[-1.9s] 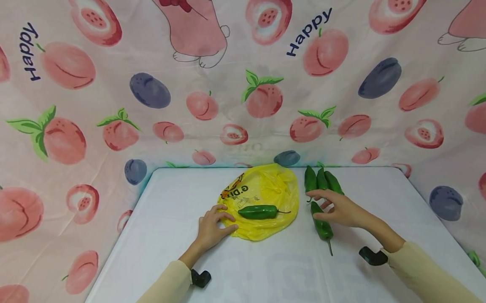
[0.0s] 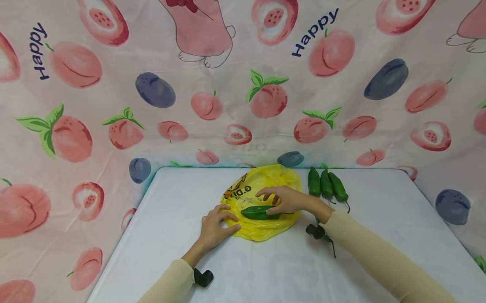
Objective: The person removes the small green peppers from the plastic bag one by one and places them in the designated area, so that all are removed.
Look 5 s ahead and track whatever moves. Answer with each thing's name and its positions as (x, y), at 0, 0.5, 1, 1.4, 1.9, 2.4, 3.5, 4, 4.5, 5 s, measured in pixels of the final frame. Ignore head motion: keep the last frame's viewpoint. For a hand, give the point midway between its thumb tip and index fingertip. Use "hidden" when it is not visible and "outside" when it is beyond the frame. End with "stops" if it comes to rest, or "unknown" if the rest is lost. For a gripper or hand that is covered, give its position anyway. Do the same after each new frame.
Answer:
green pepper: (260, 213) (260, 213) (261, 213) (261, 213) (262, 212) (264, 204) (299, 198) (324, 201) (341, 205) (352, 210)
right hand: (263, 204) (260, 207) (260, 210) (260, 211) (260, 209) (263, 203) (301, 197) (323, 199) (342, 202) (352, 205)

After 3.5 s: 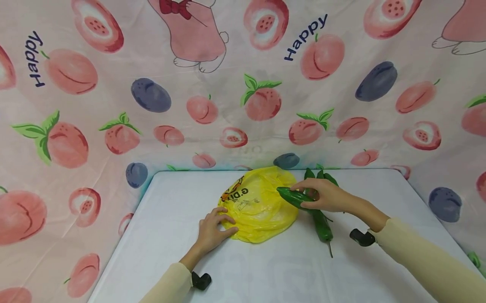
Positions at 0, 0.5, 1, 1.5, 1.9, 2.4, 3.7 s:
green pepper: (295, 199) (319, 201) (336, 205) (347, 210) (347, 217) (346, 221) (339, 222)
right hand: (297, 198) (319, 200) (337, 202) (347, 205) (347, 210) (345, 215) (341, 216)

